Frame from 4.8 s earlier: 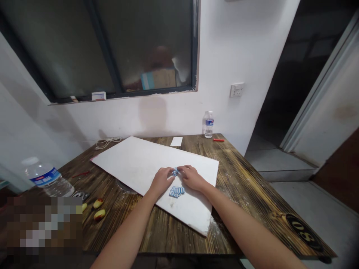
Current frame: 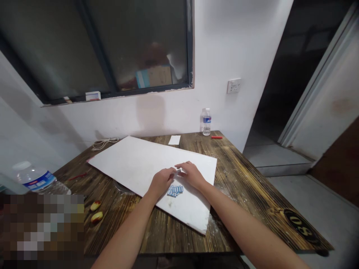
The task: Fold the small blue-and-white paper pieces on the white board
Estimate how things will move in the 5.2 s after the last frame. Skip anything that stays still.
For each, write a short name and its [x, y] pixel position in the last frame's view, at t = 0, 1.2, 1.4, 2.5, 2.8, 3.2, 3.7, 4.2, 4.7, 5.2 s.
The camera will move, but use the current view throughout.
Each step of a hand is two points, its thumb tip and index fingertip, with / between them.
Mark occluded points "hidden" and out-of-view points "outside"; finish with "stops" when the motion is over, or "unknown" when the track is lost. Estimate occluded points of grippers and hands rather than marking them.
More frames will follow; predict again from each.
small blue-and-white paper piece: [176, 173] [176, 175] [176, 173] [175, 187] [174, 191] hidden hidden hidden hidden hidden
left hand: [172, 177]/[176, 174] [172, 177]/[175, 178] [171, 177]/[176, 174] [168, 170]/[169, 169] stops
right hand: [180, 173]/[175, 167] [181, 175]/[179, 176] [181, 175]/[178, 173] [176, 182]/[173, 182] [174, 183]/[172, 186] [173, 196]/[168, 186] [174, 198]/[169, 190] [174, 198]/[170, 190] stops

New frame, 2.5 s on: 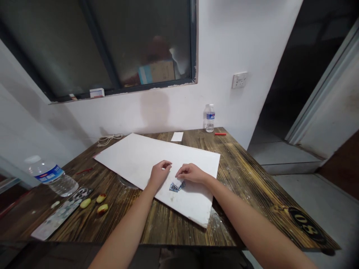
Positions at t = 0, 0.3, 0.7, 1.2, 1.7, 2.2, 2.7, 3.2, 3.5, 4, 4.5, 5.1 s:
bunch of blue-and-white paper pieces: [176, 188] [176, 188] [174, 186] [174, 186] [174, 186] [175, 186] [175, 185] [179, 169] [179, 169] [176, 168] stops
left hand: [170, 166]/[171, 165] [169, 166]/[171, 164] [169, 166]/[171, 165] [169, 166]/[171, 165] [169, 167]/[171, 166] [169, 167]/[171, 166] [169, 167]/[171, 166] [175, 167]/[177, 167] [178, 172]/[179, 168] [175, 167]/[173, 167] [173, 168]/[176, 166] [176, 170]/[178, 167]
right hand: [178, 177]/[175, 177] [176, 178]/[174, 181] [175, 191]/[170, 181] [176, 193]/[171, 185] [176, 193]/[172, 185] [176, 194]/[173, 184] [177, 194]/[174, 185] [177, 175]/[179, 165] [177, 176]/[178, 167] [178, 170]/[179, 165] stops

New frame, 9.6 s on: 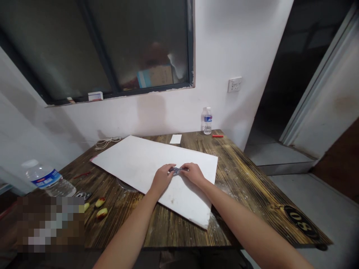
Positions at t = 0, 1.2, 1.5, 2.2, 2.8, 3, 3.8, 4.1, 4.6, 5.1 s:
left hand: [173, 171]/[176, 166] [174, 173]/[177, 171] [173, 175]/[174, 174] [176, 174]/[179, 165] [173, 171]/[174, 164] [176, 173]/[179, 164] [176, 174]/[181, 168] [177, 175]/[182, 170] [174, 174]/[178, 171] [175, 173]/[178, 169]

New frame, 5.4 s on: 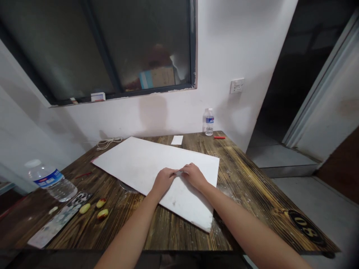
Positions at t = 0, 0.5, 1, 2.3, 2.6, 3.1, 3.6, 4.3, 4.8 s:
left hand: [176, 175]/[180, 171] [172, 171]/[175, 166] [172, 173]/[178, 171] [167, 171]/[170, 170] [183, 183]/[183, 169] [176, 174]/[176, 177] [184, 182]/[187, 174] [173, 177]/[172, 176] [186, 191]/[190, 181]
right hand: [184, 173]/[178, 172] [184, 165]/[182, 166] [182, 175]/[179, 167] unknown

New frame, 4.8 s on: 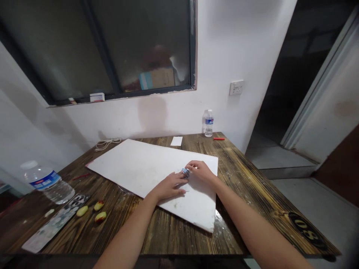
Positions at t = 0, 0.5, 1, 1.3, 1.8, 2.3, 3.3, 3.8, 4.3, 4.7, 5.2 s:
bunch of blue-and-white paper pieces: [184, 174] [180, 179] [182, 184] [176, 178] [181, 181] [178, 176] [181, 178] [179, 181] [181, 178] [179, 179] [181, 176]
left hand: [186, 192]/[190, 182] [174, 176]/[176, 175] [182, 189]/[187, 182] [171, 175]/[173, 173] [182, 189]/[186, 178] [171, 175]/[175, 175] [175, 178]/[176, 179] [179, 182]/[179, 171] [173, 176]/[173, 175] [182, 189]/[187, 175] [178, 185]/[181, 178]
right hand: [187, 167]/[184, 170] [187, 183]/[185, 183] [185, 179]/[183, 177] [185, 180]/[184, 180] [185, 172]/[186, 175] [189, 189]/[185, 183] [190, 188]/[188, 180] [183, 180]/[180, 180] [187, 176]/[188, 179] [185, 173]/[183, 177] [187, 176]/[190, 180]

